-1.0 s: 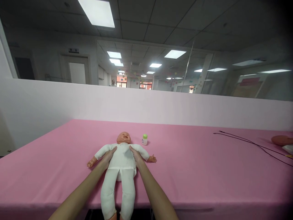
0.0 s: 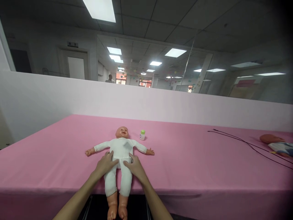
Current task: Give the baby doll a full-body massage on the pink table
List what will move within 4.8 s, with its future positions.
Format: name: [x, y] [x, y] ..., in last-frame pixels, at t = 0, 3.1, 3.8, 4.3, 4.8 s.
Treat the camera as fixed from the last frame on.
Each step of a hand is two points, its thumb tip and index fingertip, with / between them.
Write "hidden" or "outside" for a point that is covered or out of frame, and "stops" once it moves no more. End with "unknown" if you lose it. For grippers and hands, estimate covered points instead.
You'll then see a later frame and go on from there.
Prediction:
left hand: [117, 159]/[114, 155] [97, 177]/[116, 168] [100, 166]/[114, 157] [114, 130]/[114, 128] [121, 126]/[121, 129]
right hand: [125, 161]/[128, 152] [99, 189]/[112, 162] [87, 192]/[102, 162] [129, 131]/[127, 133] unknown

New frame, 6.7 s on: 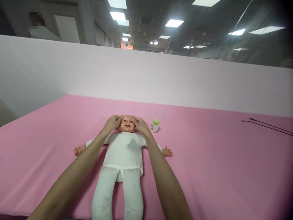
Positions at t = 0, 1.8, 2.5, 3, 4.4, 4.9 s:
baby doll in white bodysuit: [124, 153] [124, 153] [124, 153] [124, 153] [124, 153] [120, 159]
left hand: [125, 116]/[122, 125] [125, 119]/[122, 126] [116, 141]/[112, 133] unknown
right hand: [131, 118]/[129, 118] [132, 118]/[128, 120] [138, 141]/[141, 143] [169, 154]/[171, 158] [161, 144]/[161, 147] [130, 164]/[124, 157]

